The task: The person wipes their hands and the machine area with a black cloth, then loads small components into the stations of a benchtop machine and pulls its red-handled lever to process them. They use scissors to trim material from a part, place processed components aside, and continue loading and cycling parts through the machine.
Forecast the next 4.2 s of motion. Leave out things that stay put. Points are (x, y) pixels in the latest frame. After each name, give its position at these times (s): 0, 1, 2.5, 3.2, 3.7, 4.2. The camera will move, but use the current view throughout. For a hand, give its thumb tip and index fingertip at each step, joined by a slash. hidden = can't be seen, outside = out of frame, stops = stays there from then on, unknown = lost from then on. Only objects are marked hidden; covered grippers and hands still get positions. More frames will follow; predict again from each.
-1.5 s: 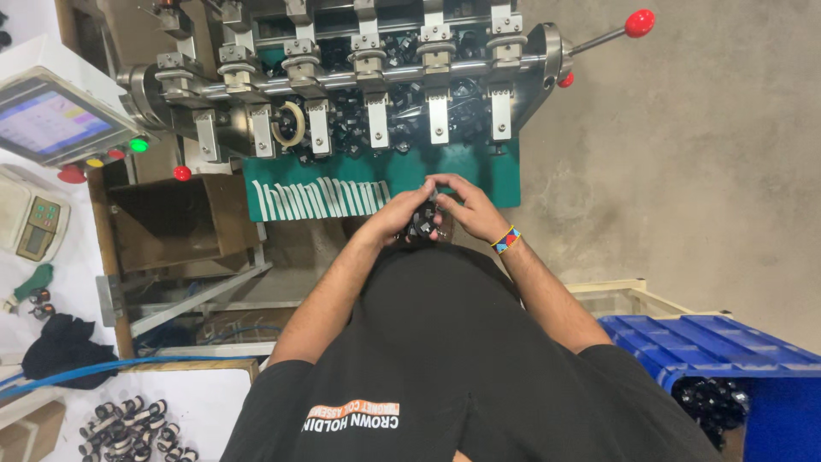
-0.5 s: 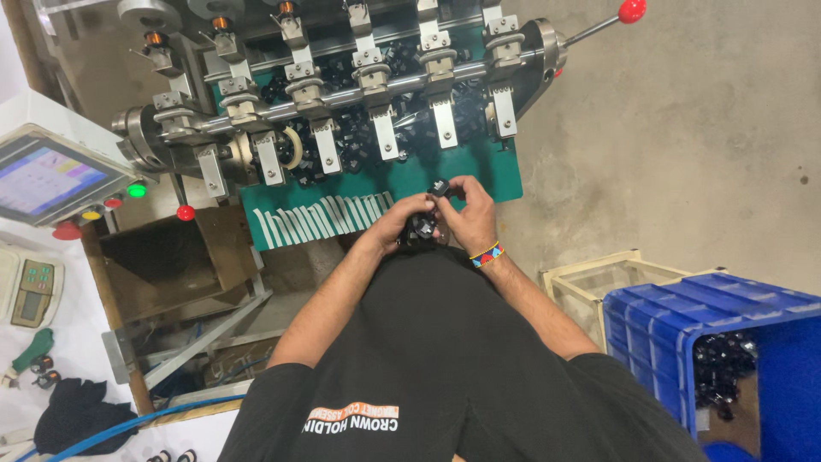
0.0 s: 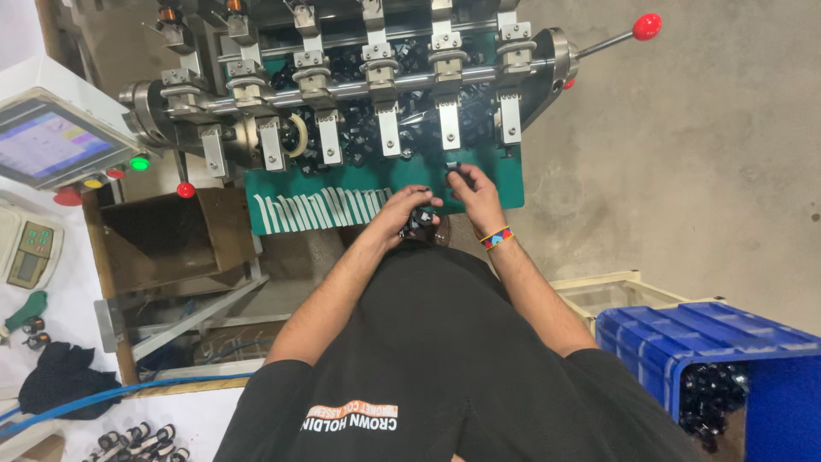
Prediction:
black plastic bobbin: (453, 168) (481, 159) stops
black plastic bobbin: hidden (403, 193) (435, 165) stops
black plastic bobbin: hidden hidden hidden (317, 219) (321, 207) (319, 178)
black plastic bobbin: (421, 221) (387, 226) (326, 232) (308, 243) (309, 238) (310, 232)
left hand: (425, 192)/(429, 191) (384, 189)/(399, 198) (330, 205)/(335, 203) (311, 208)/(319, 217) (306, 202)/(314, 213) (305, 228)/(311, 222)
right hand: (453, 175)/(453, 167) (403, 199)/(401, 190) (371, 181)/(367, 186) (375, 172)/(368, 179) (323, 217)/(325, 204) (325, 177)/(323, 180)

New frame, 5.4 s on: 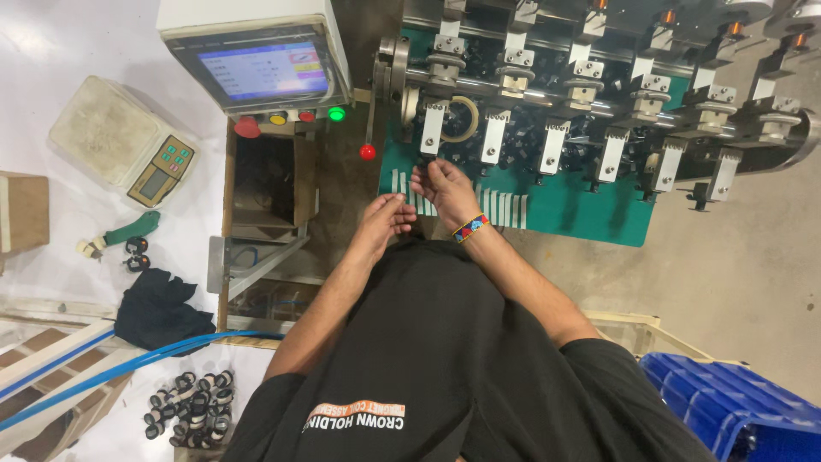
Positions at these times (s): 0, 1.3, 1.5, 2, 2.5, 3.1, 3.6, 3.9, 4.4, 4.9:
roll of masking tape: (458, 119) (518, 241) (566, 275) (597, 262) (578, 268) (574, 253) (578, 261) (561, 263) (577, 263) (569, 253)
left hand: (399, 196)/(404, 199) (504, 246)/(494, 233) (560, 246)/(558, 238) (602, 211)/(614, 194) (568, 261)/(562, 229) (586, 211)/(588, 197) (563, 234)/(560, 224) (570, 211)/(575, 188) (559, 230)/(553, 219) (561, 232)/(558, 205)
right hand: (435, 162)/(427, 163) (506, 259)/(510, 251) (554, 270)/(547, 273) (595, 238)/(575, 247) (556, 261)/(556, 256) (566, 234)/(552, 249) (567, 249)/(549, 253) (554, 232)/(544, 243) (561, 250)/(542, 251) (550, 238)/(545, 238)

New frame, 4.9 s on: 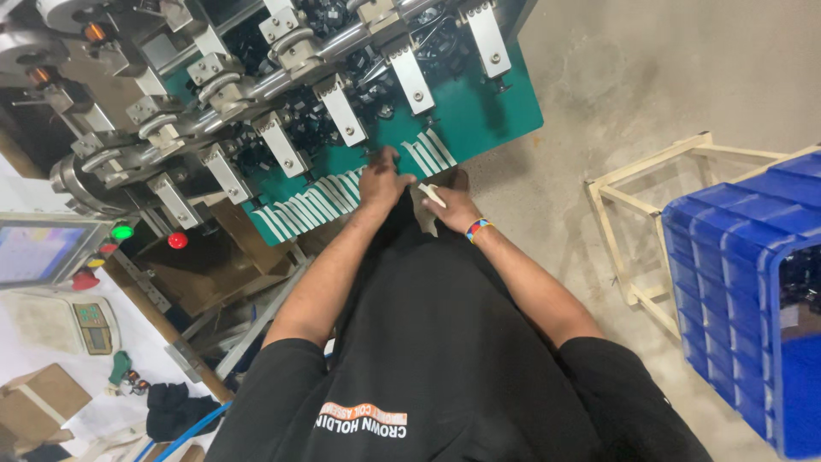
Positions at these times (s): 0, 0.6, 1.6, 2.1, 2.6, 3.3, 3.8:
roll of masking tape: (432, 196) (434, 206) (419, 197) (422, 202) (458, 197) (319, 164) hidden
left hand: (424, 173)/(404, 148) (411, 137)/(394, 120) (404, 168)/(381, 140) (391, 138)/(386, 140) (379, 187)/(367, 185) (358, 301)/(357, 300) (317, 282)/(321, 294)
right hand: (411, 191)/(417, 186) (414, 172)/(411, 193) (394, 189)/(402, 180) (414, 185)/(410, 201) (437, 200)/(445, 200) (331, 182)/(320, 178) (268, 136)/(252, 116)

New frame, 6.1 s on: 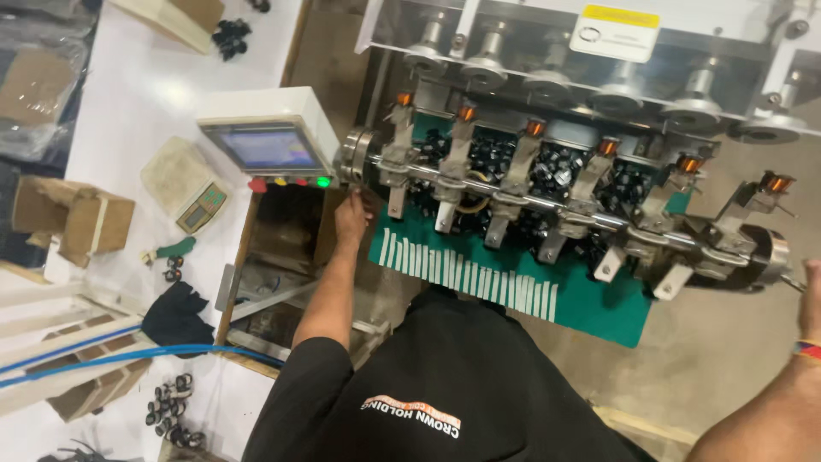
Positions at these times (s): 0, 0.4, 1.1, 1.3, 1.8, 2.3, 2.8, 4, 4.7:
black-handled scissors: hidden hidden hidden hidden hidden (547, 289) (519, 298) (477, 287) (481, 298)
left hand: (355, 179)/(370, 187) (314, 172)/(348, 165) (430, 280)/(429, 299) (438, 312)/(425, 325) (441, 314)/(450, 307) (448, 301)/(449, 301) (426, 305)/(430, 309) (397, 267)/(407, 277) (402, 283)/(401, 294)
right hand: outside/(798, 267) outside/(785, 220) (630, 293)/(627, 288) (602, 272)/(606, 257) (604, 244)/(608, 224) (543, 294)/(553, 275) (510, 297)/(512, 286) (473, 300)/(484, 288) (476, 308)/(488, 300)

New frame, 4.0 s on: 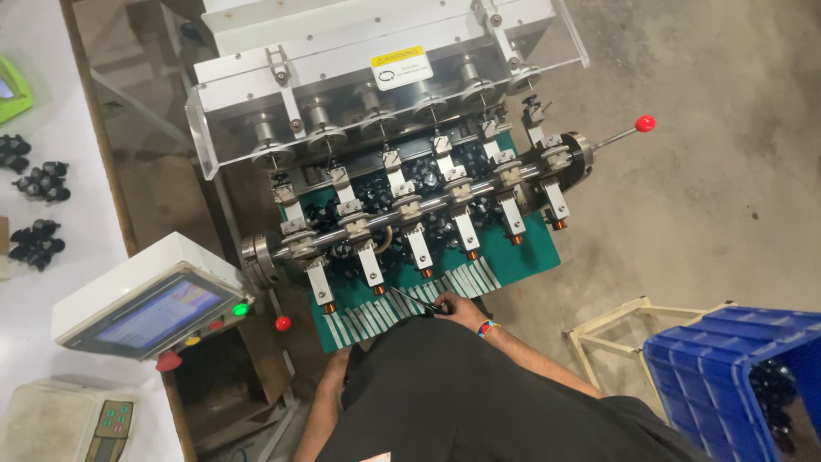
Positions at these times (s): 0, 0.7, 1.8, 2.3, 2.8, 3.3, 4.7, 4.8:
black-handled scissors: (426, 304) (435, 311) (611, 237) (627, 117) (593, 139) (635, 136) (499, 174) (498, 177)
left hand: (351, 340)/(365, 342) (364, 351)/(370, 361) (454, 316)/(453, 321) (549, 153)/(539, 154) (531, 140)/(518, 148) (550, 132)/(539, 140) (441, 164)/(428, 171) (439, 165)/(428, 173)
right hand: (430, 317)/(431, 301) (437, 322)/(441, 308) (627, 244)/(609, 229) (642, 123)/(627, 112) (604, 138)/(590, 132) (644, 142)/(623, 127) (517, 180)/(505, 160) (513, 181)/(502, 161)

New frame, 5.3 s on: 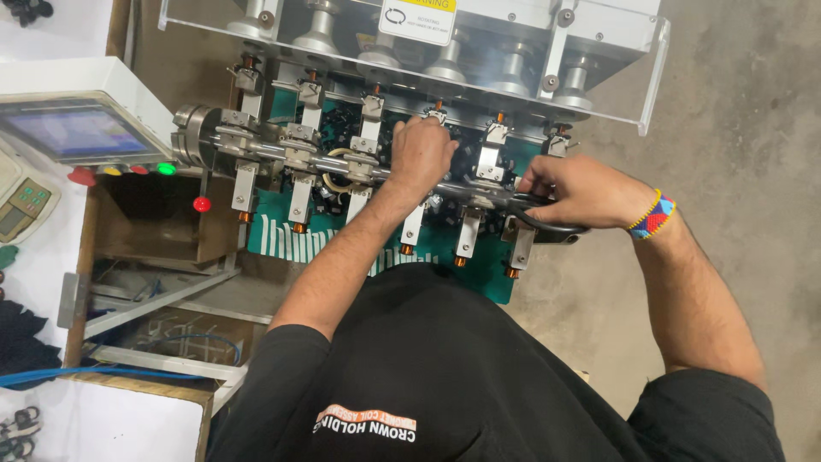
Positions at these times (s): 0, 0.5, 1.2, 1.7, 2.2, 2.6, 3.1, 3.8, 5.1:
black-handled scissors: (526, 209) (421, 174) (432, 183) (347, 159) (367, 186) (355, 205) (302, 149) (345, 203) hidden
left hand: (458, 146)/(445, 149) (368, 113)/(354, 118) (391, 129)/(381, 128) (313, 111)/(304, 115) (289, 92)/(287, 86) (324, 119)/(319, 119) (245, 93)/(238, 95) (224, 62)/(219, 61) (309, 106)/(312, 107)
right hand: (525, 215)/(525, 189) (428, 196)/(441, 162) (437, 202)/(440, 162) (352, 178)/(367, 143) (378, 207)/(379, 173) (366, 222)/(364, 187) (304, 168)/(324, 138) (354, 215)/(356, 195) (455, 252)/(462, 240)

